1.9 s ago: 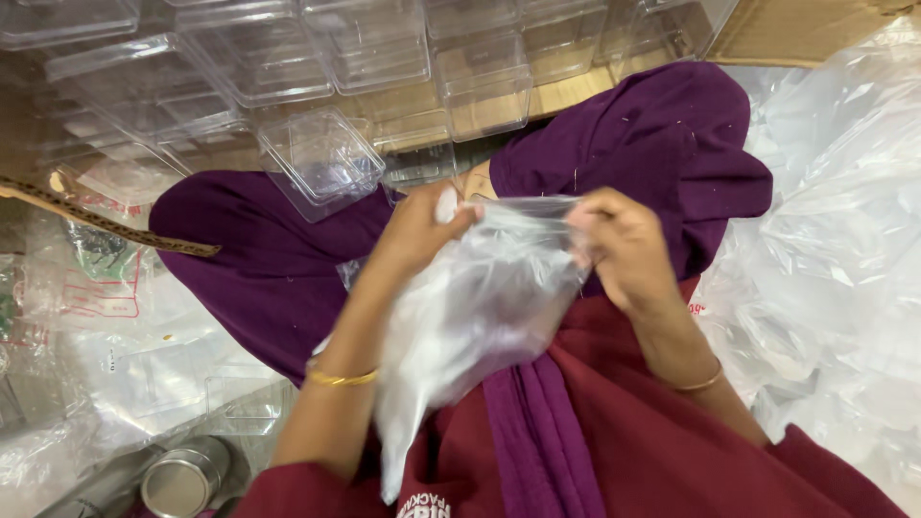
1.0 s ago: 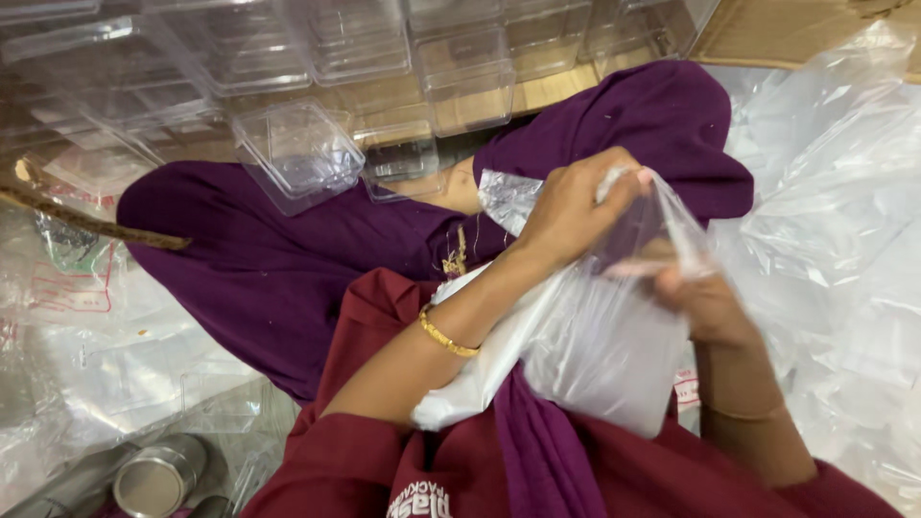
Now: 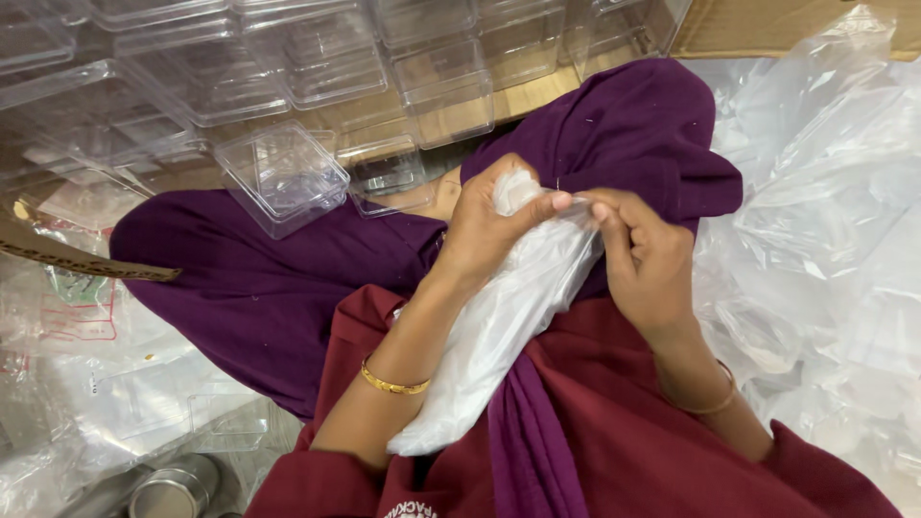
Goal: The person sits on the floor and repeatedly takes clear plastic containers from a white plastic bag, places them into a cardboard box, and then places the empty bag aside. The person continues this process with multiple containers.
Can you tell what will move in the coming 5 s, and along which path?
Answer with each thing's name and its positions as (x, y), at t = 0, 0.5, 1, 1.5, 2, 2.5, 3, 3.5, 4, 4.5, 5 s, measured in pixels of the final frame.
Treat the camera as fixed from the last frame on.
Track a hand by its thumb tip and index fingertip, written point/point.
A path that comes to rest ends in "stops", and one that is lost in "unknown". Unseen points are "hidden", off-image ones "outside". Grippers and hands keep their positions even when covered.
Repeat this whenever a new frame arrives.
bunch of white plastic bags: (504, 302) (437, 289) (439, 321) (442, 264) (550, 265) (543, 281) (566, 256) (513, 266) (471, 260) (422, 275) (427, 272)
clear plastic bag: hidden (506, 200) (405, 187) (476, 134) (686, 202) (651, 335) hidden hidden hidden hidden hidden
clear plastic bag: hidden hidden hidden hidden hidden hidden hidden hidden hidden (462, 194) (446, 240)
clear plastic container: (449, 98) (449, 98) (449, 98) (586, 165) (702, 222) (646, 390) hidden hidden hidden hidden hidden
clear plastic container: (386, 173) (386, 173) (386, 173) (386, 173) (386, 173) (386, 173) (386, 173) (386, 173) (386, 173) (386, 173) (532, 209)
left hand: (563, 200)/(549, 194) (455, 167)/(458, 152) (472, 207)/(481, 183) (402, 125)/(397, 74) (588, 146)/(586, 134) (675, 190)/(665, 185) (598, 169)/(606, 169) (522, 209)/(523, 217) (468, 206)/(464, 203) (387, 198)/(373, 209) (400, 169)/(394, 158)
right hand: (610, 214)/(598, 204) (584, 105)/(554, 105) (535, 156)/(520, 161) (507, 80)/(480, 48) (688, 160)/(689, 154) (692, 242)/(683, 226) (806, 136)/(824, 92) (596, 190)/(586, 174) (510, 178)/(500, 164) (514, 119)/(500, 118) (515, 180)/(497, 144)

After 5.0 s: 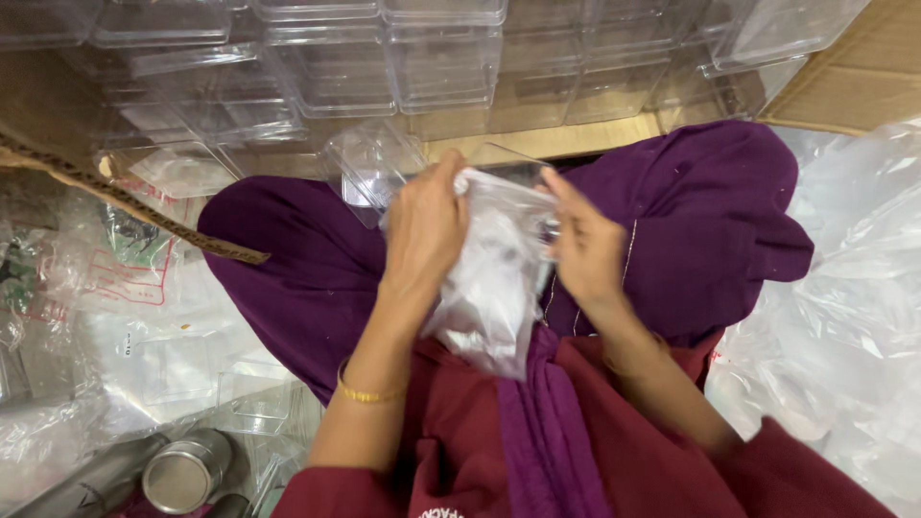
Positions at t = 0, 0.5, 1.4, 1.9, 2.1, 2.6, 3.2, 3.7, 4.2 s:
bunch of white plastic bags: (475, 288) (601, 311) (608, 316) (524, 322) (453, 290) (439, 258) (583, 302) (596, 268) (647, 282)
clear plastic bag: (497, 259) (712, 284) hidden hidden hidden hidden hidden hidden hidden
clear plastic bag: hidden hidden hidden (582, 323) (512, 262) (452, 228) (681, 288) (677, 353) hidden
clear plastic container: (590, 239) (720, 299) hidden hidden hidden hidden hidden hidden hidden
clear plastic container: (374, 165) (374, 165) (374, 165) (374, 165) (374, 165) (525, 240) (687, 321) (673, 401) hidden
left hand: (467, 185)/(461, 173) (681, 211)/(676, 204) (668, 253)/(668, 239) (520, 257)/(518, 277) (431, 242)/(417, 247) (354, 167)/(321, 150) (608, 217)/(619, 201) (710, 222)/(711, 204) (713, 210)/(727, 202)
right hand: (572, 213)/(562, 175) (743, 268)/(717, 253) (677, 261)/(681, 243) (609, 245)/(585, 272) (603, 209)/(577, 227) (453, 141)/(448, 133) (740, 216)/(730, 202) (711, 303)/(704, 277) unknown

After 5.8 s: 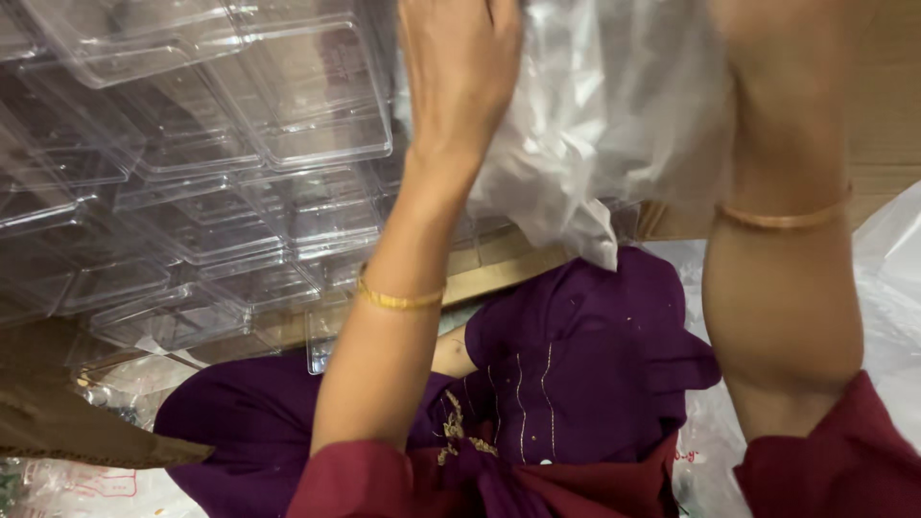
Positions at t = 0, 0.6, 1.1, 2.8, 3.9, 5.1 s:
bunch of white plastic bags: (540, 129) (557, 272) (592, 376) (556, 389) (602, 320) (617, 404)
clear plastic bag: (633, 101) (676, 243) hidden hidden hidden hidden
clear plastic bag: hidden hidden hidden (615, 383) (740, 249) hidden
left hand: outside (582, 137)/(571, 109) (591, 243)/(611, 257) (604, 288)/(602, 247) (583, 156)/(570, 170) (609, 282)/(626, 307)
right hand: (711, 25)/(716, 18) (678, 182)/(675, 167) outside (627, 261)/(630, 258) (761, 141)/(762, 137) (883, 368)/(906, 327)

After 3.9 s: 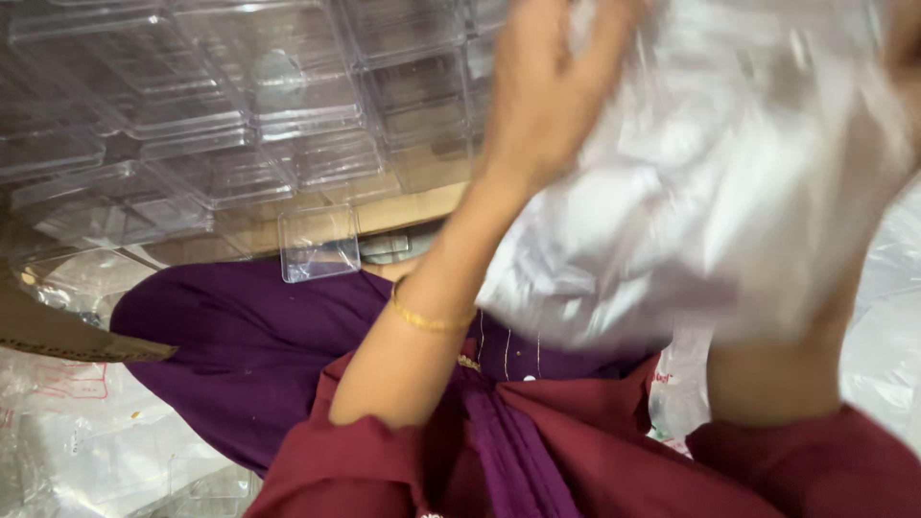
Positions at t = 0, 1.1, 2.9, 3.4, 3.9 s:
bunch of white plastic bags: (604, 230) (608, 321) (554, 335) (575, 321) (565, 322)
left hand: (607, 28)/(587, 51) (615, 191)/(628, 223) (644, 232)/(639, 215) (636, 230)/(637, 235) (626, 255)/(629, 241)
right hand: (805, 35)/(806, 32) (905, 278)/outside (732, 317)/(745, 264) (740, 317)/(813, 236) (653, 253)/(641, 243)

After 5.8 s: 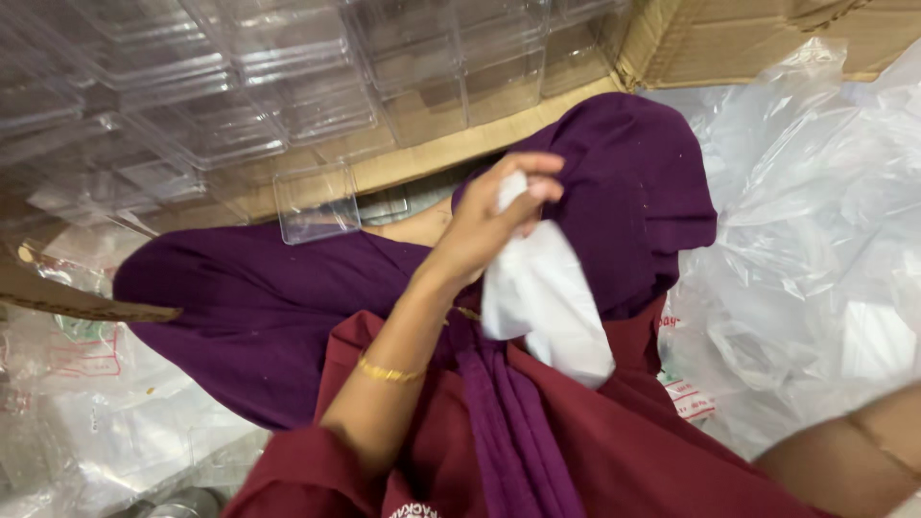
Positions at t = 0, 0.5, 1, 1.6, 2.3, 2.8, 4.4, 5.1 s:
bunch of white plastic bags: (544, 288) (424, 241) (451, 254) (439, 258) (482, 264) (458, 295) (552, 256) (522, 264)
clear plastic container: hidden hidden (392, 89) (479, 113) stops
clear plastic container: hidden hidden (356, 157) (374, 143) stops
left hand: (550, 186)/(561, 170) (327, 133)/(346, 128) (386, 192)/(387, 195) (374, 180)/(341, 155) (443, 210)/(443, 191) (409, 215)/(415, 241) (559, 176)/(569, 173) (529, 188)/(526, 185)

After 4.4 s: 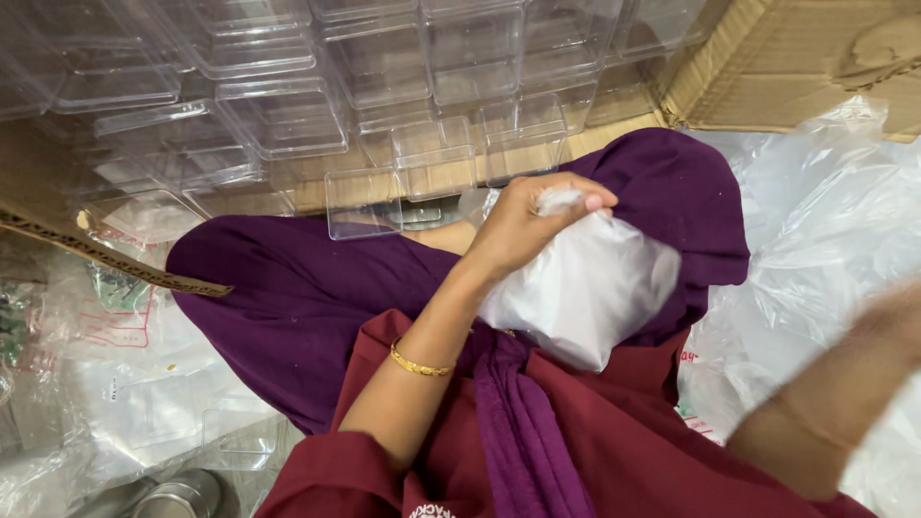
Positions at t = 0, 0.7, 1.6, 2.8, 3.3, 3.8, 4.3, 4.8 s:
bunch of white plastic bags: (583, 281) (552, 286) (508, 283) (591, 315) (566, 299) (607, 311) (578, 317) (546, 307)
clear plastic bag: hidden hidden (567, 189) (746, 216) (628, 361) hidden hidden hidden
clear plastic container: (524, 140) (524, 140) hidden (709, 237) (634, 404) hidden hidden hidden
left hand: (598, 205)/(607, 203) (568, 213)/(564, 210) (479, 161)/(488, 133) (592, 234)/(606, 206) (661, 212)/(663, 206) (606, 198)/(634, 230) (613, 251)/(597, 246) (559, 241)/(559, 234)
right hand: (849, 213)/(883, 156) (608, 212)/(601, 191) (585, 129)/(560, 89) (725, 226)/(741, 176) (666, 295)/(658, 258) (874, 273)/(889, 228) (660, 254)/(648, 247) (593, 253)/(585, 241)

